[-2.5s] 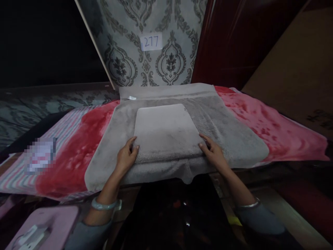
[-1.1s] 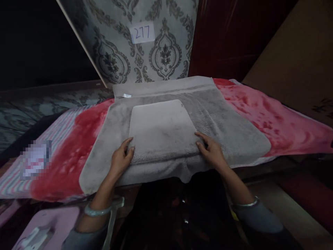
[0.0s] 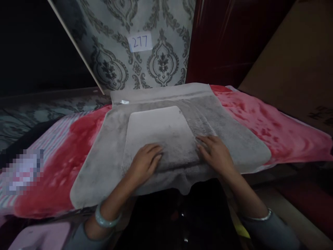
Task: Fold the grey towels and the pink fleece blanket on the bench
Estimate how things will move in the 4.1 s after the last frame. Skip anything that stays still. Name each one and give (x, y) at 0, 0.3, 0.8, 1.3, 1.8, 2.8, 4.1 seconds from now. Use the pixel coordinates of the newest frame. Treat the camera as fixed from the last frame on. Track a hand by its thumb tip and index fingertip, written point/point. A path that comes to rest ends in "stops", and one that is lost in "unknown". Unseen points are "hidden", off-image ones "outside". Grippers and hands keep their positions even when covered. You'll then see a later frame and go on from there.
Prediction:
left hand: (159, 156)/(165, 148) (149, 149)/(146, 135) (147, 149)/(146, 137) (153, 135)/(154, 124) (150, 124)/(147, 117) (155, 154)/(156, 140) (165, 171)/(166, 159)
right hand: (196, 144)/(194, 137) (166, 148)/(164, 134) (169, 147)/(167, 134) (165, 130)/(164, 120) (166, 121)/(165, 115) (179, 143)/(176, 133) (192, 153)/(192, 151)

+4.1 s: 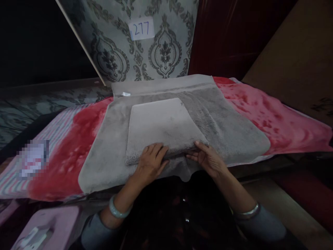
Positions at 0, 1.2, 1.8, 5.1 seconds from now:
small folded grey towel: (162, 128) (161, 129) (163, 137) (306, 147)
left hand: (167, 159)/(168, 148) (163, 154)/(170, 150) (158, 165)/(166, 158) unknown
right hand: (193, 142)/(193, 140) (178, 145)/(179, 143) (213, 134)/(197, 136) outside

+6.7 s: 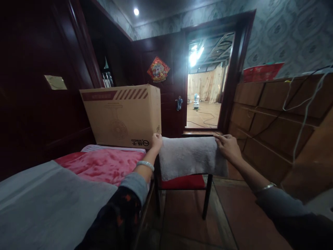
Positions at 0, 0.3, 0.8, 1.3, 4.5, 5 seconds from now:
large grey towel: (44, 208) (44, 208) (44, 208) (44, 208) outside outside
left hand: (159, 136)/(159, 136) (179, 149)/(175, 135) (176, 153)/(174, 140) (103, 243)/(110, 212) unknown
right hand: (216, 138)/(213, 136) (195, 147)/(195, 133) (194, 150)/(195, 138) (179, 168)/(172, 157) unknown

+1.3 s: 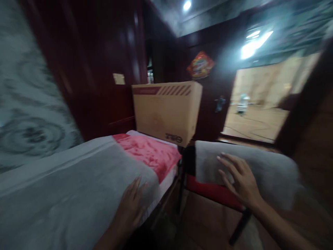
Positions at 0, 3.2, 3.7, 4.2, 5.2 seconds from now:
large grey towel: (73, 198) (55, 217) (89, 208) (58, 209) (48, 219)
left hand: (140, 205)/(147, 184) outside unknown

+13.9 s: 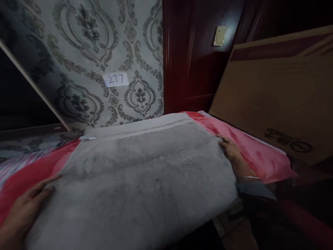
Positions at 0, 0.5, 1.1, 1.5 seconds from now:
large grey towel: (145, 170) (152, 171) (146, 174) (148, 174)
left hand: (55, 186)/(58, 178) (80, 183)/(82, 177) (91, 181)/(93, 177) (83, 178)/(85, 178)
right hand: (218, 143)/(215, 137) (216, 143)/(214, 140) (194, 150)/(190, 146) (198, 147)/(194, 147)

